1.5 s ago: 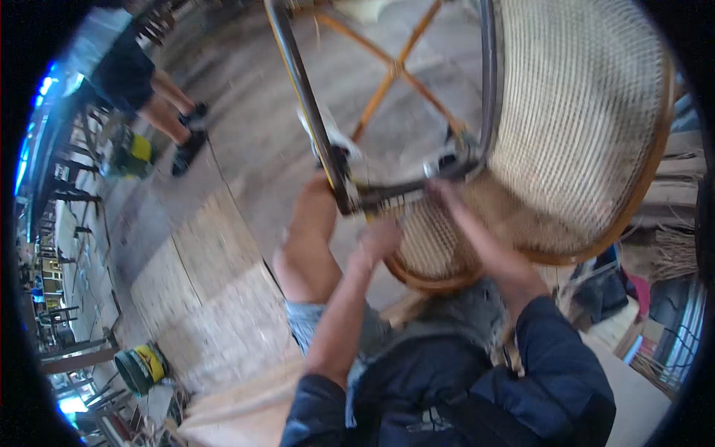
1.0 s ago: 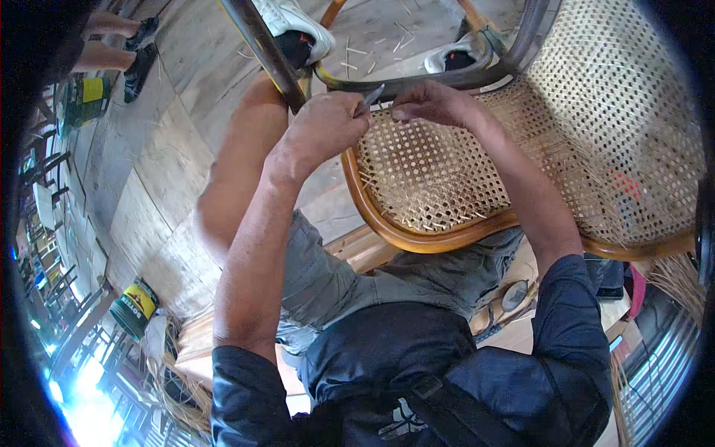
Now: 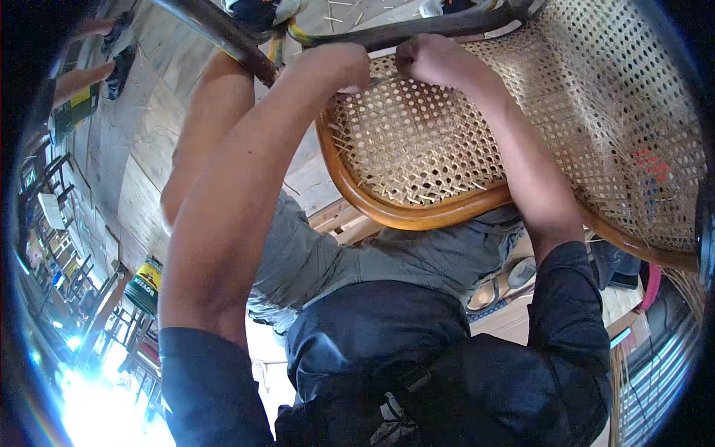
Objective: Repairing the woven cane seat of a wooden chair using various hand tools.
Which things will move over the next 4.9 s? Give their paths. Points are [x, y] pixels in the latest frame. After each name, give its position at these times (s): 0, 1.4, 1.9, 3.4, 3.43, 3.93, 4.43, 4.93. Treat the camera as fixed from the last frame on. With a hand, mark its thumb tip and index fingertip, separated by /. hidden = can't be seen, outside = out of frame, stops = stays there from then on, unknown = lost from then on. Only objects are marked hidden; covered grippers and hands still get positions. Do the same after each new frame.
small knife with dark handle: [373, 82] hidden hidden hidden hidden [313, 122] [355, 89] [319, 140]
left hand: [349, 82]/[349, 83] [358, 91]/[359, 85] [362, 81]/[352, 78] [348, 84]/[345, 78] [341, 87]/[338, 80] [314, 118]/[295, 126] [356, 104]/[351, 98] [338, 148]/[340, 160]
right hand: [404, 66]/[403, 63] [417, 63]/[422, 61] [394, 66]/[387, 63] [400, 75]/[384, 71] [399, 75]/[383, 71] [399, 71]/[397, 66] [403, 74]/[403, 70] [402, 58]/[399, 49]

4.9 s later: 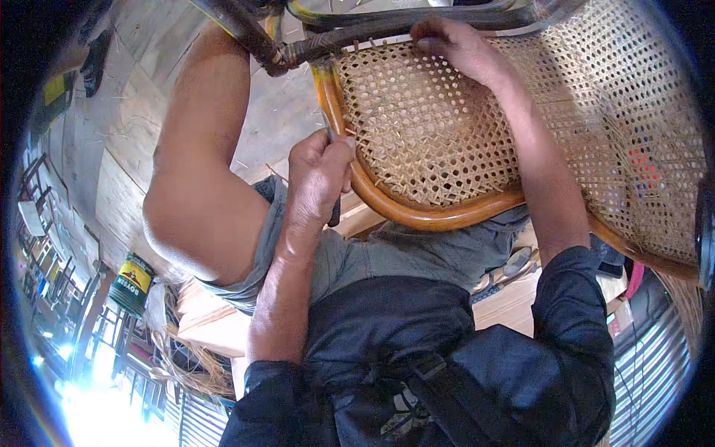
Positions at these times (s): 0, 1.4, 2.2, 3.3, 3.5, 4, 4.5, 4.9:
small knife with dark handle: [330, 132] [382, 88] hidden [373, 73] [370, 73] [362, 113] [371, 87] [366, 88]
left hand: [352, 141]/[353, 154] [356, 81]/[346, 80] [366, 88]/[362, 84] [351, 88]/[342, 81] [350, 86]/[344, 80] [347, 133]/[336, 127] [349, 90]/[326, 81] [359, 90]/[340, 97]
right hand: [417, 44]/[413, 35] [408, 71]/[409, 66] [417, 70]/[407, 61] [403, 76]/[395, 67] [404, 73]/[395, 66] [392, 62]/[389, 57] [401, 72]/[398, 68] [418, 78]/[412, 70]

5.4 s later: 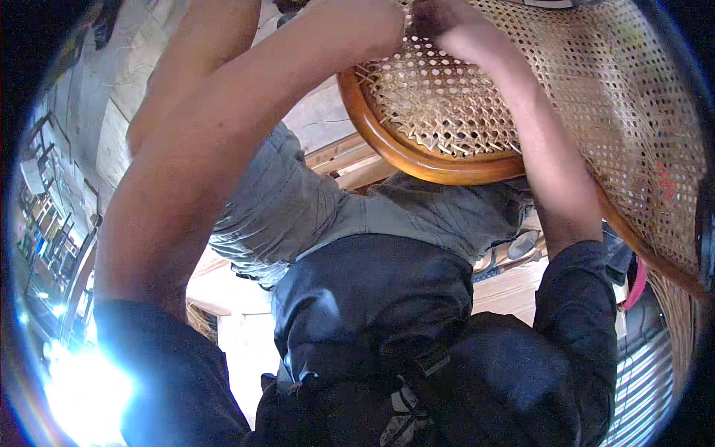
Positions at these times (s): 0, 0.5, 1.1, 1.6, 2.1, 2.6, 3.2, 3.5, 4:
small knife with dark handle: [368, 30] [359, 28] [360, 23] [361, 19] [325, 24] [332, 90] [327, 24] [376, 44] hidden
left hand: [373, 39]/[360, 39] [334, 34]/[309, 30] [407, 7]/outside [361, 38]/[336, 35] [348, 46]/[321, 65] [357, 101]/[341, 125] [331, 41]/[317, 40] [347, 35]/[342, 35] [373, 41]/[367, 39]
right hand: [424, 21]/[425, 19] [381, 25]/[385, 26] [403, 33]/[389, 21] [410, 34]/[403, 24] [406, 30]/[400, 20] [402, 7]/[402, 2] [397, 40]/[398, 33] [406, 36]/[401, 29] [411, 43]/[409, 32]

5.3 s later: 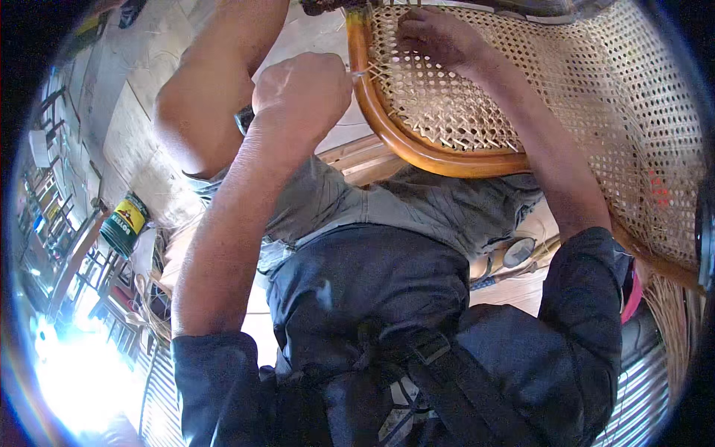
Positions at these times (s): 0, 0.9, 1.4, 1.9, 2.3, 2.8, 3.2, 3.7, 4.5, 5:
small knife with dark handle: [354, 74] [361, 42] [354, 53] [354, 65] [370, 60] [371, 64] [296, 44] [291, 64] [337, 89] [349, 68]
left hand: [340, 75]/[323, 81] [374, 54]/[351, 53] [380, 57]/[366, 63] [378, 60]/[369, 90] [363, 72]/[353, 65] [348, 60]/[340, 62] [371, 53]/[361, 49] [368, 64]/[359, 64] [343, 92]/[307, 106] [366, 79]/[334, 94]
right hand: [407, 48]/[405, 39] [429, 16]/[422, 9] [442, 6]/[443, 5] [446, 5]/[446, 2] [387, 68]/[373, 63] [409, 47]/[409, 36] [412, 49]/[412, 40] [413, 50]/[417, 51] [392, 51]/[392, 38] [426, 7]/[429, 4]

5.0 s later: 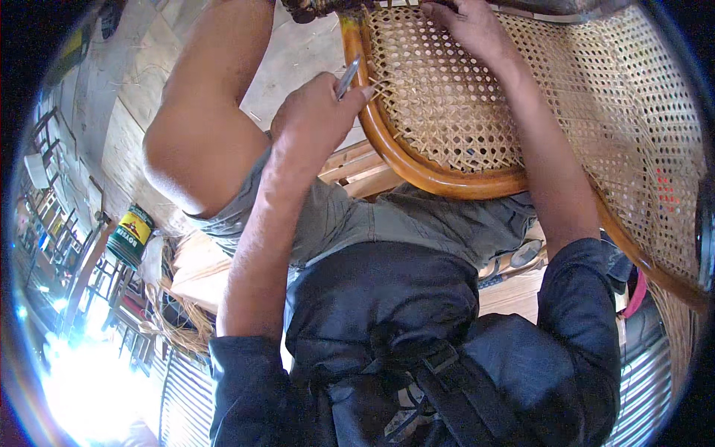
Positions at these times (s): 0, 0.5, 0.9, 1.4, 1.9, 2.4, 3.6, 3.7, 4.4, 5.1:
small knife with dark handle: [346, 79] [340, 88] [357, 99] [334, 40] [349, 59] [367, 105] [371, 69] [374, 66] [374, 44] [381, 90]
left hand: [365, 92]/[332, 108] [358, 99]/[339, 113] [370, 105]/[357, 121] [351, 49]/[351, 69] [355, 71]/[349, 82] [367, 121]/[363, 128] [371, 87]/[353, 84] [373, 83]/[356, 81] [375, 58]/[365, 54] [377, 99]/[373, 87]
right hand: [426, 5]/[429, 2] outside/[435, 5] outside/[439, 5] [408, 78]/[376, 71] [415, 78]/[396, 67] [404, 78]/[393, 66] [440, 129]/[435, 119] [436, 121]/[430, 110] [404, 87]/[398, 71] [406, 91]/[392, 75]

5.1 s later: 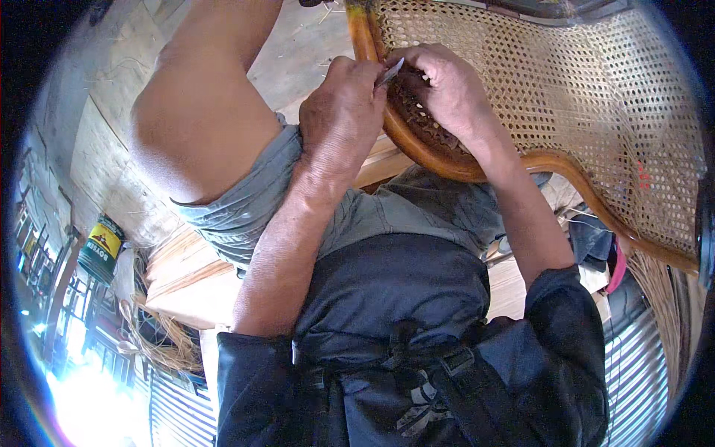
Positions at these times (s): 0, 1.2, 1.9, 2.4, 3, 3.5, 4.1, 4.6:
small knife with dark handle: [388, 76] [315, 79] [361, 81] [356, 93] [357, 79] [359, 94] [354, 85] [350, 78]
left hand: [384, 85]/[379, 73] [344, 81]/[353, 73] [383, 81]/[387, 97] [380, 88]/[384, 101] [389, 73]/[386, 96] [390, 93]/[379, 97] [357, 76]/[347, 73] [349, 85]/[353, 71]
right hand: [410, 79]/[397, 62] [415, 72]/[398, 60] [407, 77]/[398, 70] [402, 82]/[391, 74] [422, 78]/[414, 70] [426, 68]/[415, 54] [542, 202]/[541, 193] [478, 244]/[484, 241]

